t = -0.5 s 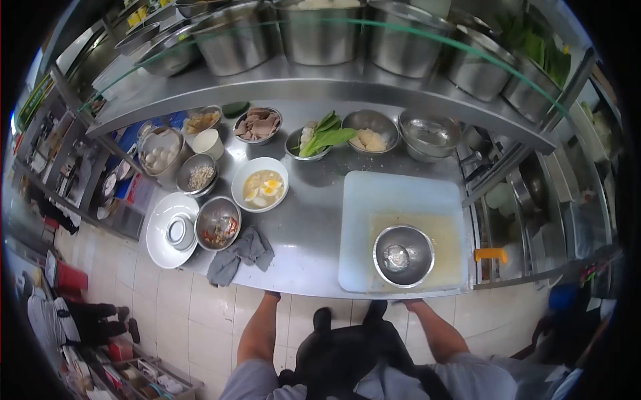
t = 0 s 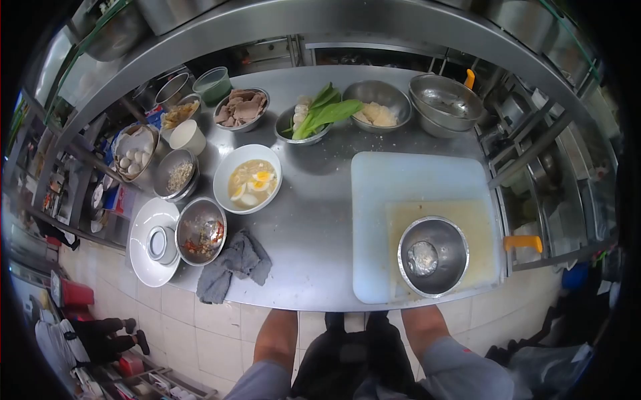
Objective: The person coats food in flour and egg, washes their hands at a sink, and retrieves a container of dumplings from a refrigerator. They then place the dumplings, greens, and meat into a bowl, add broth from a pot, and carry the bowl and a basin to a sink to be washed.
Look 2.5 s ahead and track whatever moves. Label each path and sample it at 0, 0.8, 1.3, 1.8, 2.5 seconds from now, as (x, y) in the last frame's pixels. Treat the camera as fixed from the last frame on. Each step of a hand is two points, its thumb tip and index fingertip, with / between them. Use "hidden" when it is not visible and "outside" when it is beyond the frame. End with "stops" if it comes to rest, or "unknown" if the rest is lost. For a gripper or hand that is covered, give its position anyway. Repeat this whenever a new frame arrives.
white bowl: hidden (270, 333) (210, 353) (168, 354) (210, 239)
white plate: hidden hidden (441, 295) (315, 148) (246, 140)
left hand: (281, 266)/(283, 262) (252, 349)/(255, 343) (197, 364)/(204, 357) (154, 366)/(158, 356) (57, 160)/(68, 152)
right hand: (402, 262)/(407, 259) (436, 276)/(443, 268) (487, 274)/(493, 244) (344, 148)/(352, 145) (244, 268)/(239, 222)

